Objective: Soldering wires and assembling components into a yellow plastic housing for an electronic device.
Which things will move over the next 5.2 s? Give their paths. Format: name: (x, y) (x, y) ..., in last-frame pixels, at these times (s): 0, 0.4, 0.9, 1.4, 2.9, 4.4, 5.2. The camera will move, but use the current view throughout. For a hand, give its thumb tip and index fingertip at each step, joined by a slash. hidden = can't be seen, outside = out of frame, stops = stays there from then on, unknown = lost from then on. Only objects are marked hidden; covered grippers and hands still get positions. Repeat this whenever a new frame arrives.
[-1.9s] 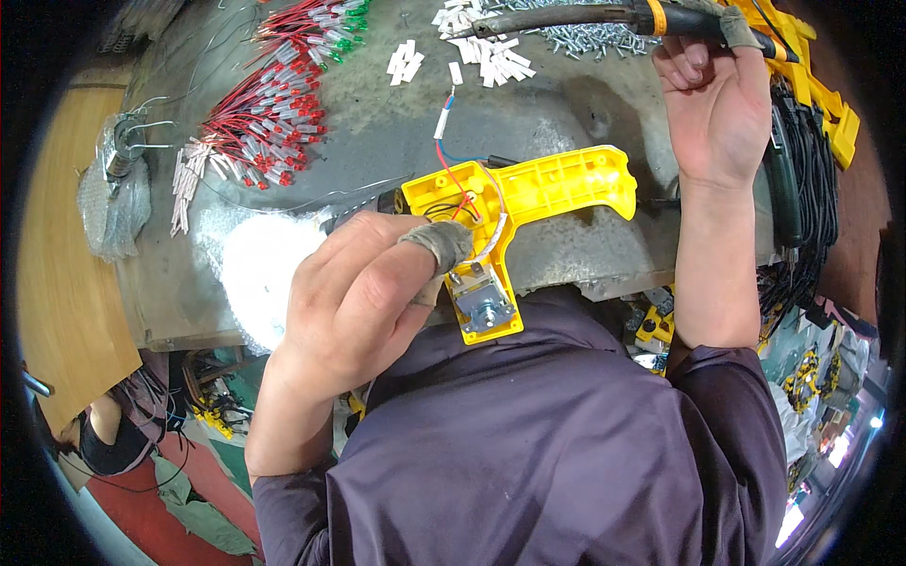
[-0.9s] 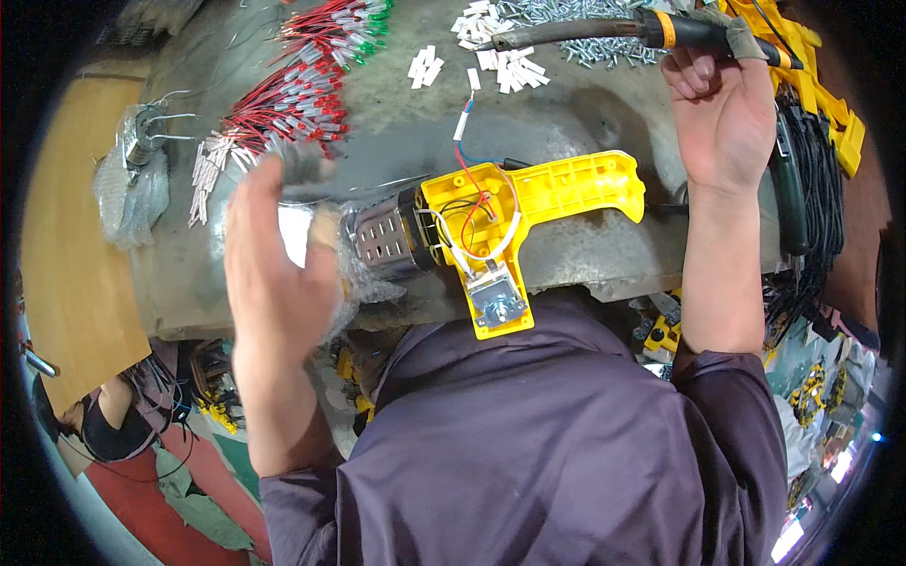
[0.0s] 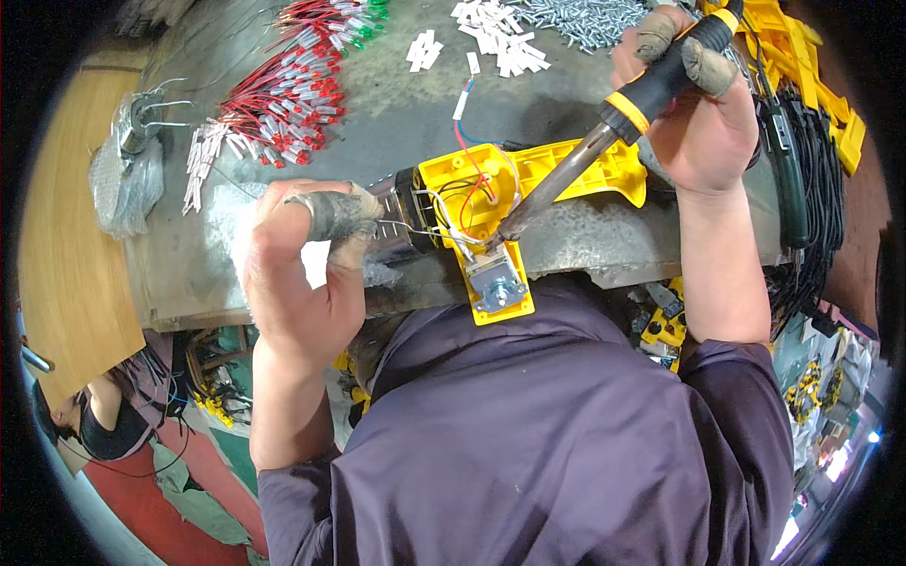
black and yellow soldering iron: (617, 120) (606, 117) (603, 114) (598, 117) (700, 41) hidden hidden
yellow-handled heating appliance with round plate: (486, 191) (486, 191) (486, 191) (486, 191) (526, 194) (520, 177) (494, 186)
thin solder wire: (408, 228) (411, 226) hidden hidden (379, 168) stops
indicator light with red and blue wires: (462, 106) (462, 106) (462, 106) (470, 156) hidden (481, 173) (474, 179)
left hand: (364, 217)/(317, 204) (377, 222)/(340, 208) (346, 183)/(326, 149) (441, 149)/(408, 62) (442, 256)/(475, 195) (462, 247)/(480, 213) (437, 260)/(487, 216)
right hand: (705, 51)/(659, 39) (682, 43)/(647, 28) (674, 47)/(638, 38) (666, 43)/(634, 34) (786, 54)/(753, 32) (555, 213)/(484, 152) (557, 218)/(513, 165)

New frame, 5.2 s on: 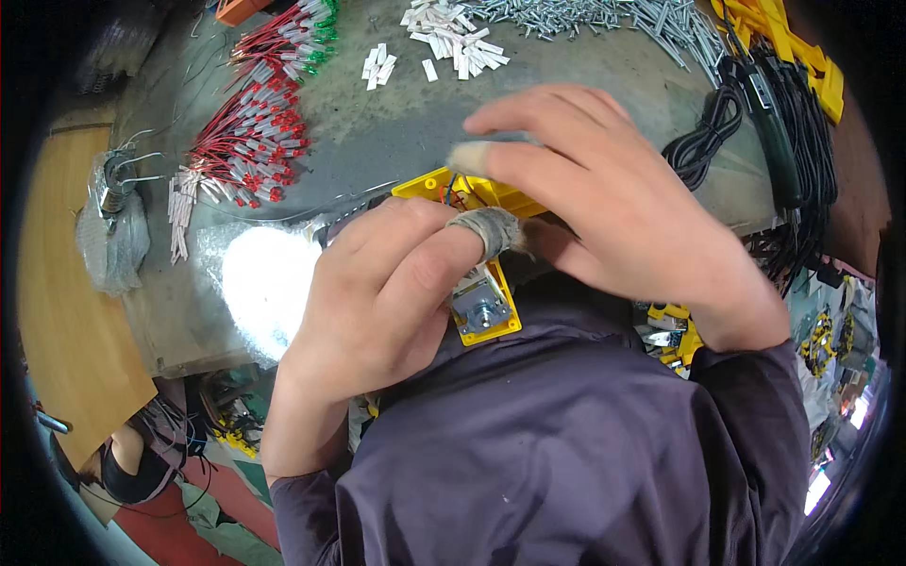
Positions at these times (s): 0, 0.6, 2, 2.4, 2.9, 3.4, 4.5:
yellow-handled heating appliance with round plate: (474, 195) (503, 200) (497, 190) (504, 187) (432, 177) (441, 198) (545, 115)
metal thermostat switch: (481, 308) (478, 306) (480, 299) (489, 297) (428, 273) (428, 266) hidden
indicator light with red and blue wires: (452, 191) (443, 220) (431, 245) (441, 247) hidden hidden hidden
left hand: (427, 278)/(470, 229) (439, 247)/(471, 173) (414, 256)/(465, 211) (426, 256)/(473, 194) (343, 224)/(361, 147) (264, 137)/(263, 62) unknown
right hand: (544, 219)/(490, 173) (523, 320)/(521, 285) (529, 303)/(526, 288) (535, 300)/(533, 283) (448, 288)/(450, 255) (447, 282)/(447, 241) (477, 225)/(449, 197)

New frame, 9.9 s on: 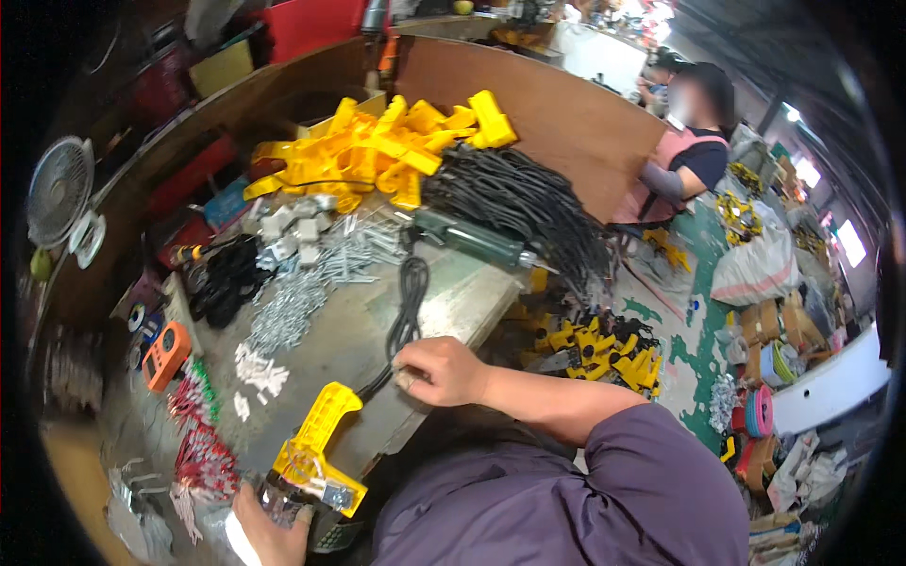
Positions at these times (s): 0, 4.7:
yellow-handled heating appliance with round plate: (306, 456) (383, 488)
right hand: (405, 381)/(404, 368) (434, 287)/(433, 268)

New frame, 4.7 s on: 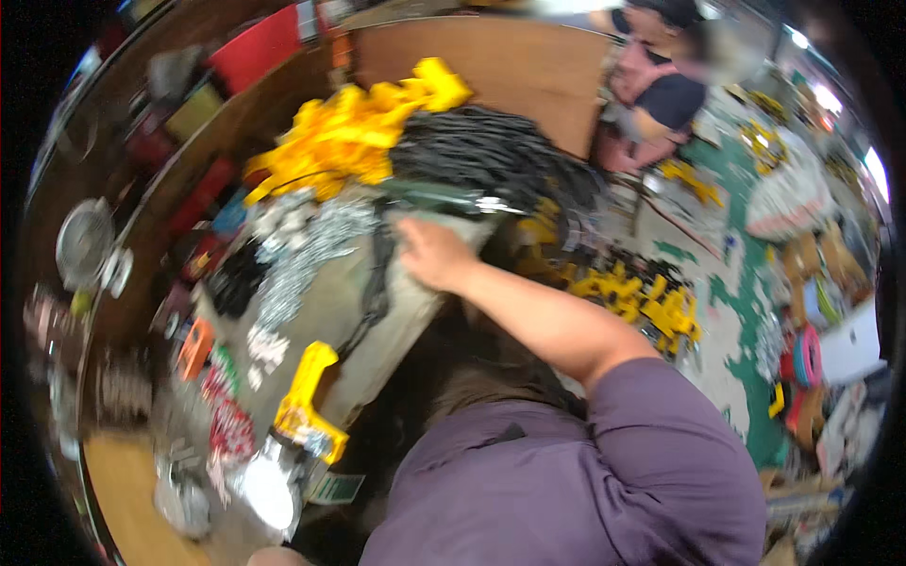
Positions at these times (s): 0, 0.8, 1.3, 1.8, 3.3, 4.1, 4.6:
yellow-handled heating appliance with round plate: (299, 415) (325, 407) (324, 410) (324, 407) (289, 411) stops
bundled black power cord: (378, 276) (416, 250) (199, 304) (202, 293) (180, 323) stops
metal thermostat switch: (317, 443) (317, 443) (317, 443) (317, 443) (291, 423) (268, 397) (267, 401)
right hand: (404, 253)/(402, 236) (385, 197)/(399, 191) (202, 294)/(189, 295) (187, 313)/(192, 311) (292, 418)/(293, 411) (280, 385)/(281, 377) (283, 386)/(271, 384)

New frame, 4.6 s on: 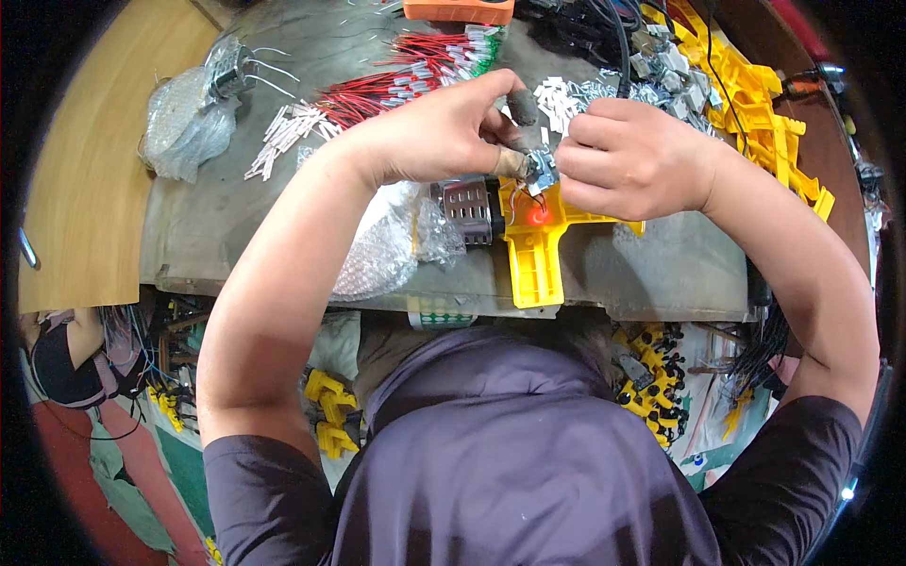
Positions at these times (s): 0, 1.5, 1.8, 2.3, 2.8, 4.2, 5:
yellow-handled heating appliance with round plate: (535, 215) (531, 211) (541, 226) (595, 237) (579, 245) (598, 252) (586, 239)
bundled black power cord: (602, 25) outside outside (730, 196) (725, 209) stops
metal thermostat switch: (541, 170) (546, 268) (546, 268) (590, 308) hidden (562, 289) (576, 296)
indicator light with red and blue wires: (538, 214) hidden hidden hidden (568, 251) (574, 237) (582, 248)
left hand: (519, 177)/(532, 111) (476, 258)/(478, 170) (482, 270)/(483, 184) (552, 322)/(597, 280) (552, 336)/(575, 323) (547, 312)/(554, 280) (554, 337)/(588, 312)
right hand: (594, 197)/(600, 184) outside outside (731, 178)/(749, 161) (597, 247)/(589, 222) (608, 246)/(601, 229) (603, 255)/(597, 222)

